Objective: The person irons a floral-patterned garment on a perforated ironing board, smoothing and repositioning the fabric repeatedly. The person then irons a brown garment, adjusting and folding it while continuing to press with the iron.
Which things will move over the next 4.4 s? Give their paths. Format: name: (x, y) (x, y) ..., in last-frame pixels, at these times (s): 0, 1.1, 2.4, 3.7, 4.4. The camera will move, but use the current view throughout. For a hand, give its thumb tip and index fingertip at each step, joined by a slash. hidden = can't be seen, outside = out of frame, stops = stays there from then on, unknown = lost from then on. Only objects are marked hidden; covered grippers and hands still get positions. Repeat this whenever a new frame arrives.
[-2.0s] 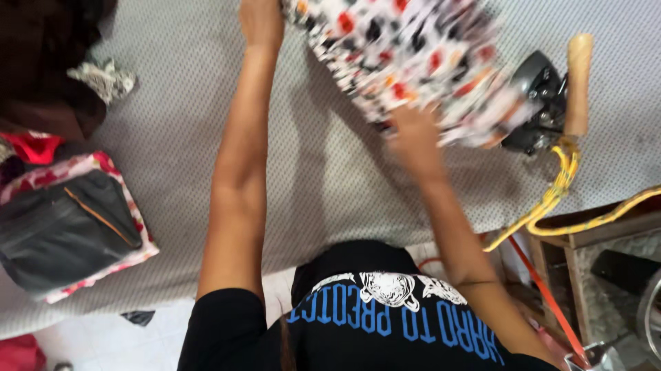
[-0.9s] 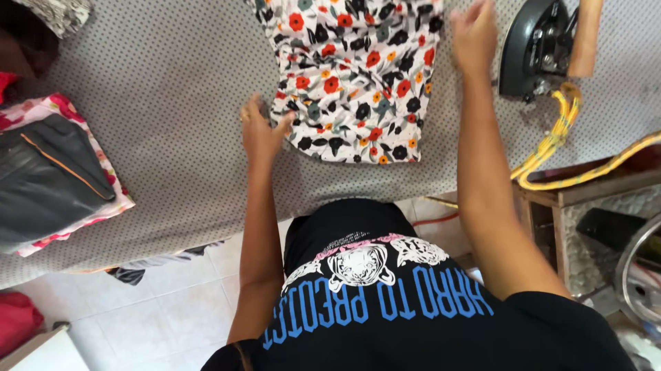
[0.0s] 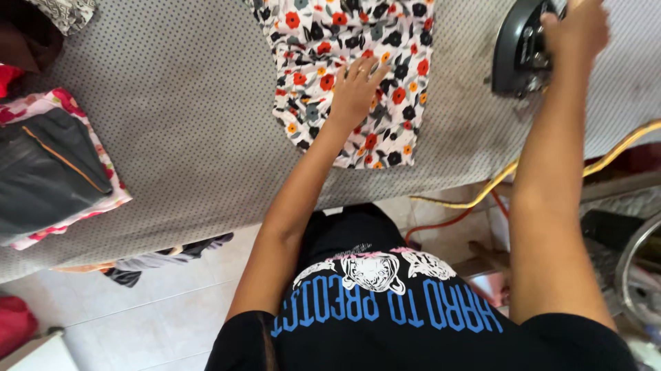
floral-patterned shorts: (349, 72) (354, 71) (361, 83) (367, 85) (355, 87)
black iron with wooden handle: (535, 46) (427, 80) (405, 62) (381, 108) (432, 97)
left hand: (364, 89)/(383, 67) (364, 30)/(374, 5) (312, 58)/(281, 50) (305, 101)/(289, 99) (297, 97)/(287, 68)
right hand: (553, 17)/(577, 5) (440, 69)/(460, 49) (422, 56)/(426, 32) (393, 104)/(384, 91) (452, 95)/(459, 79)

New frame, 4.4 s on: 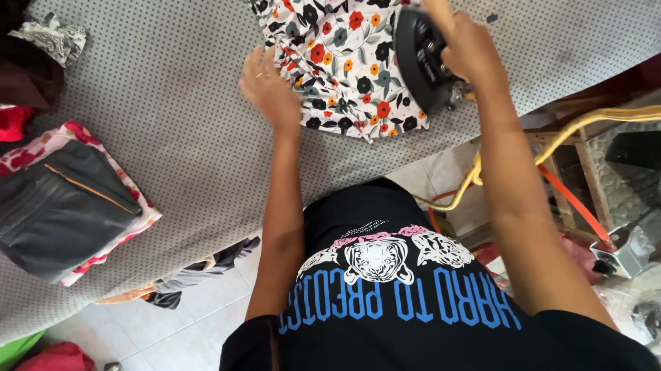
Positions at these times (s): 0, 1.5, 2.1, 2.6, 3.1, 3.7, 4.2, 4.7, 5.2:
floral-patterned shorts: (346, 60) (347, 35) (357, 13) (361, 13) (362, 15) (348, 29) (308, 36) (299, 48) (304, 71)
black iron with wooden handle: (429, 57) (397, 53) (377, 59) (394, 85) (465, 27) outside outside stops
left hand: (288, 81)/(272, 53) (329, 71)/(313, 46) (326, 67)/(303, 41) (324, 63)/(312, 34) (326, 68)/(319, 39) (282, 101)/(265, 100) (231, 102)/(190, 109) (254, 100)/(208, 98) (192, 135)/(197, 104)
right hand: (451, 50)/(457, 31) (422, 38)/(418, 22) (390, 41)/(384, 26) (406, 71)/(402, 59) (477, 22)/(482, 4) outside outside outside (451, 3)/outside

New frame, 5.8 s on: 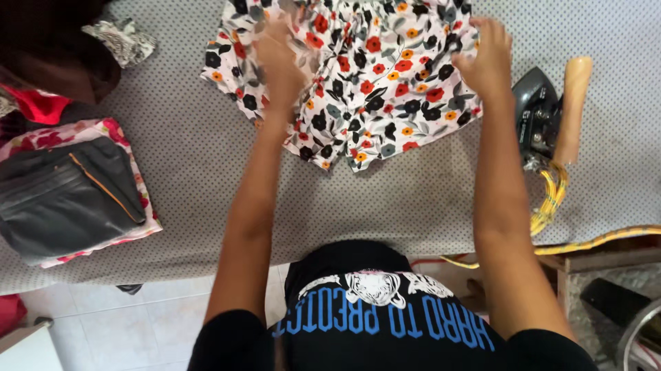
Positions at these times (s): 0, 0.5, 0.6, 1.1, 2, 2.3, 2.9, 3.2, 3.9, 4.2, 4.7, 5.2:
black iron with wooden handle: (545, 115) (545, 115) (545, 115) (526, 129) (461, 100) (451, 93) (414, 89) (407, 91) (368, 99) (357, 88) (361, 147) (406, 97)
left hand: (318, 68)/(308, 42) (364, 155)/(366, 144) (366, 159)/(368, 151) (360, 155)/(357, 132) (356, 147)/(349, 128) (350, 136)/(346, 133) (342, 139)/(334, 141) (343, 138)/(335, 140) (341, 136)/(335, 134) (342, 136)/(337, 132) (328, 129)/(327, 119) (340, 139)/(346, 117)
right hand: (458, 60)/(476, 27) (481, 91)/(480, 80) (486, 96)/(489, 82) (540, 115)/(562, 114) (465, 73)/(471, 66) (459, 63)/(474, 58) (426, 62)/(442, 54) (420, 65)/(435, 53) (383, 81)/(392, 61) (378, 59)/(393, 47) (388, 123)/(388, 106) (428, 81)/(441, 66)

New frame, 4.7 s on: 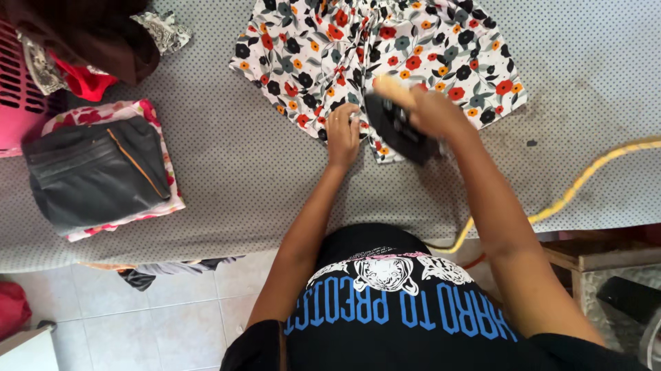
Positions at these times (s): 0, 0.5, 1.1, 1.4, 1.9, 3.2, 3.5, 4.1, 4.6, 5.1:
black iron with wooden handle: (403, 122) (440, 83) (411, 109) (398, 75) (432, 93) (438, 94) (460, 70) (454, 114) (493, 108) (496, 75)
left hand: (356, 119)/(355, 110) (366, 130)/(373, 108) (381, 125)/(381, 106) (375, 114)/(364, 93) (379, 109)/(374, 83) (404, 125)/(390, 94) (402, 128)/(391, 96) (397, 129)/(386, 98) (394, 131)/(382, 102) (389, 132)/(377, 107)
right hand: (414, 113)/(415, 97) (452, 75)/(465, 60) (425, 102)/(432, 85) (406, 65)/(417, 48) (453, 84)/(460, 67) (455, 85)/(463, 65) (475, 60)/(491, 42) (476, 108)/(482, 93) (513, 101)/(517, 77) (515, 65)/(533, 54)

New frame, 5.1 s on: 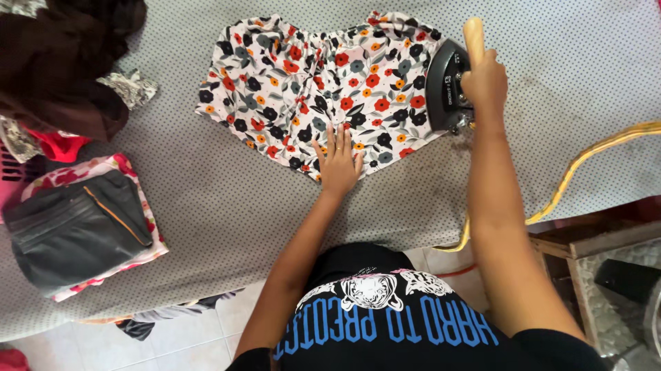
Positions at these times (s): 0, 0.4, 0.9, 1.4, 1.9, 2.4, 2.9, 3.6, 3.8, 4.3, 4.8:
black iron with wooden handle: (454, 85) (440, 102) (433, 100) (408, 88) (379, 95) (377, 148) (411, 95) (483, 87) (468, 100) (459, 79) (437, 89)
left hand: (361, 152)/(345, 130) (360, 152)/(344, 130) (363, 158)/(352, 138) (361, 160)/(350, 152) (365, 161)/(354, 142) (351, 160)/(335, 140) (358, 154)/(352, 145) (388, 140)/(379, 111) (384, 147)/(373, 118) (383, 147)/(366, 120) (380, 145)/(356, 118)
right hand: (470, 74)/(485, 62) (457, 92)/(465, 76) (449, 93)/(451, 66) (418, 80)/(424, 62) (388, 86)/(393, 69) (389, 138)/(385, 117) (425, 86)/(434, 68) (503, 80)/(517, 64) (489, 95)/(500, 77) (474, 72)/(487, 57) (447, 73)/(460, 63)

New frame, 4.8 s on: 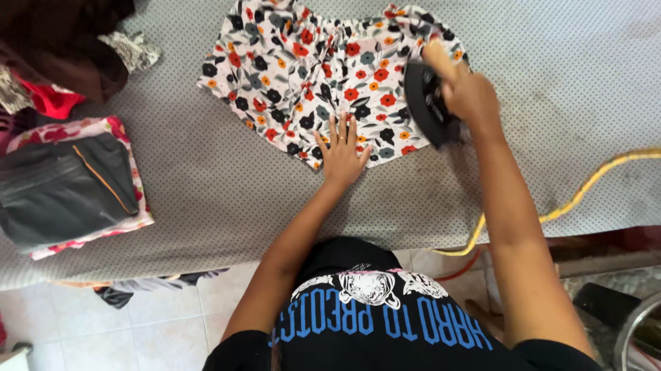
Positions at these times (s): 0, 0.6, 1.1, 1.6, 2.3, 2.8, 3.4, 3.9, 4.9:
black iron with wooden handle: (434, 98) (431, 71) (415, 103) (402, 116) (380, 116) (380, 125) (458, 93) (483, 101) (533, 109)
left hand: (370, 147)/(350, 117) (370, 145)/(349, 117) (369, 143)/(353, 114) (368, 152)/(358, 129) (369, 155)/(363, 147) (365, 149)/(349, 126) (357, 151)/(357, 128) (360, 155)/(358, 132) (340, 108)/(333, 94)
right hand: (445, 83)/(460, 75) (438, 59)/(444, 43) (426, 84)/(416, 58) (418, 94)/(414, 80) (399, 91)/(397, 74) (393, 103)/(389, 83) (473, 81)/(484, 68) (499, 97)/(512, 84) (380, 50)/(381, 31)

